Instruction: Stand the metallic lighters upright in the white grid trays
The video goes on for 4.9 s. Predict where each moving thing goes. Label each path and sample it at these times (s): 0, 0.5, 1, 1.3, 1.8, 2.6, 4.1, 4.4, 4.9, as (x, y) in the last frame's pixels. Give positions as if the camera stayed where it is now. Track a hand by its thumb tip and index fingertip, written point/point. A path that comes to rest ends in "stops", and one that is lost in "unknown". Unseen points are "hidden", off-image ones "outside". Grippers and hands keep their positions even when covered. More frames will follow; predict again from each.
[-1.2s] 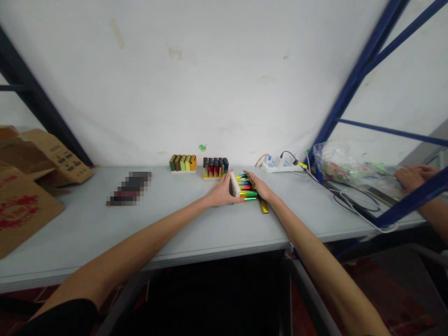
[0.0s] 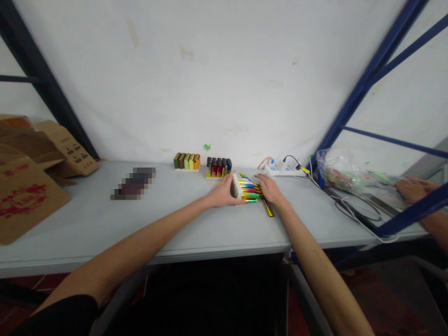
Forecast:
white grid tray: (236, 187) (236, 188) (236, 187) (235, 187) (236, 187) (235, 188) (213, 191) (197, 194) (192, 177)
bunch of metallic rainbow lighters: (251, 189) (254, 194) (251, 192) (251, 191) (258, 192) (252, 194) (264, 195) stops
left hand: (246, 204)/(236, 170) (245, 205)/(237, 170) (245, 205)/(235, 170) (244, 204)/(235, 170) (244, 205)/(235, 170) (243, 206)/(234, 171) (214, 211)/(212, 181) (190, 207)/(190, 191) (183, 182)/(183, 182)
right hand: (260, 180)/(254, 176) (240, 187)/(234, 182) (254, 183)/(247, 181) (258, 185)/(251, 185) (240, 186)/(233, 181) (252, 185)/(246, 179) (241, 188)/(237, 183) (231, 178)/(227, 173) (206, 172)/(210, 159)

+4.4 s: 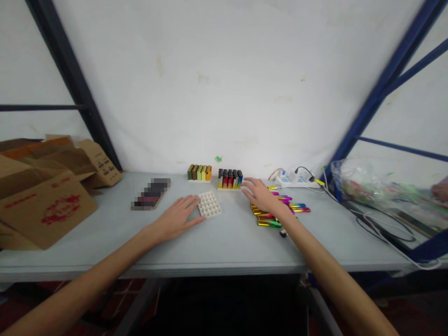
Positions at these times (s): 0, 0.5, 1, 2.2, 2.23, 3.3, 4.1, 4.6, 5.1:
white grid tray: (209, 204) (205, 187) stops
white grid tray: (229, 189) (227, 190) (225, 218) (244, 200) stops
bunch of metallic rainbow lighters: (230, 178) (227, 180) (226, 204) (254, 198) (254, 198) (257, 199) stops
left hand: (203, 218)/(203, 201) (196, 192)/(196, 192) (195, 196)/(197, 192) (252, 215)/(243, 181) stops
right hand: (242, 189)/(239, 184) (218, 182)/(221, 170) (216, 207)/(224, 191) (247, 180)/(254, 187) (247, 180)/(254, 188) (255, 191)/(253, 190) (264, 184)/(262, 192) (263, 179)/(262, 191) (263, 179)/(261, 190)

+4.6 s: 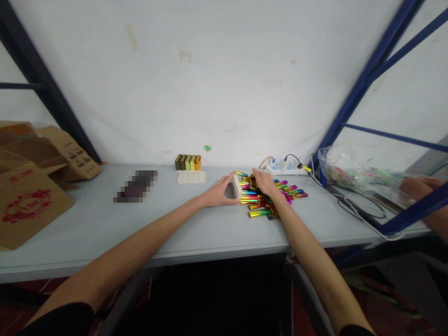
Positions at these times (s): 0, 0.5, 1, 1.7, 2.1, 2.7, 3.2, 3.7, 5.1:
right hand: (252, 168)/(252, 180) (253, 168)/(251, 179) (250, 169)/(250, 180) (247, 178)/(247, 178) (241, 177)/(240, 178) (239, 181)/(236, 182) (239, 179)/(238, 180) (241, 184)/(240, 186) (235, 185)/(232, 184)

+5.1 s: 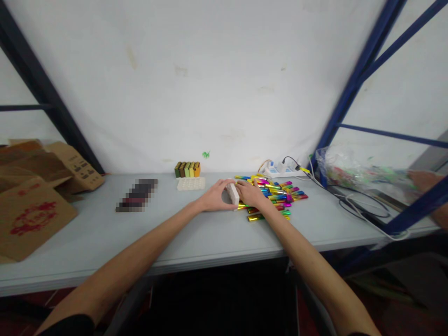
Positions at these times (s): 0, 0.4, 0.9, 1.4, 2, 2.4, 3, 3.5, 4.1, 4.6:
white grid tray: (190, 184) (190, 184) (190, 184) (190, 184) (190, 184) (190, 184) (190, 184) (197, 185) (204, 187) (215, 189)
white grid tray: (233, 193) (227, 194) (220, 195) (218, 195) (225, 196) (214, 197) (197, 207) (195, 190) (203, 201) (213, 203)
left hand: (236, 208)/(236, 183) (231, 206)/(233, 181) (224, 210)/(225, 187) (223, 210)/(223, 189) (228, 209)/(230, 188) (216, 211)/(216, 187) (184, 213)/(183, 209) (191, 204)/(180, 204) (198, 212)/(200, 195) (207, 214)/(209, 196)

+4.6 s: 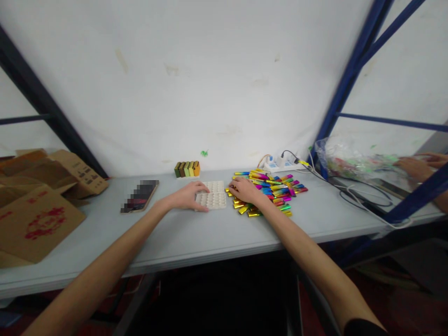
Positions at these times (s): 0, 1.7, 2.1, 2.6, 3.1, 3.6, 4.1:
white grid tray: (214, 187) (204, 174) (216, 178) (210, 182) stops
left hand: (207, 211)/(209, 194) (202, 172)/(200, 180) (216, 182)/(218, 177) (213, 184)/(210, 185) (215, 188)/(213, 183) (214, 186)/(213, 186) (211, 186)/(216, 184)

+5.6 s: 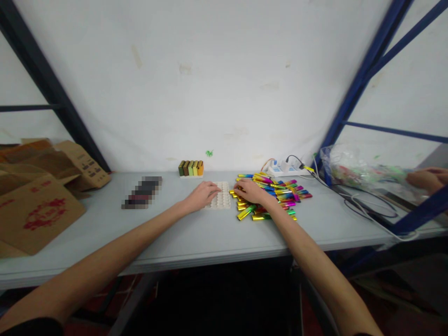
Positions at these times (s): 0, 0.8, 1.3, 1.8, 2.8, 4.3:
left hand: (218, 192)/(222, 192) (222, 191)/(226, 192) (226, 190)/(230, 191) (221, 191)/(225, 192) (217, 199)/(215, 181) (213, 220)/(218, 188)
right hand: (234, 190)/(234, 191) (251, 169)/(251, 176) (255, 167)/(255, 175) (254, 169)/(255, 175) (253, 171)/(254, 179) (281, 223)/(281, 223)

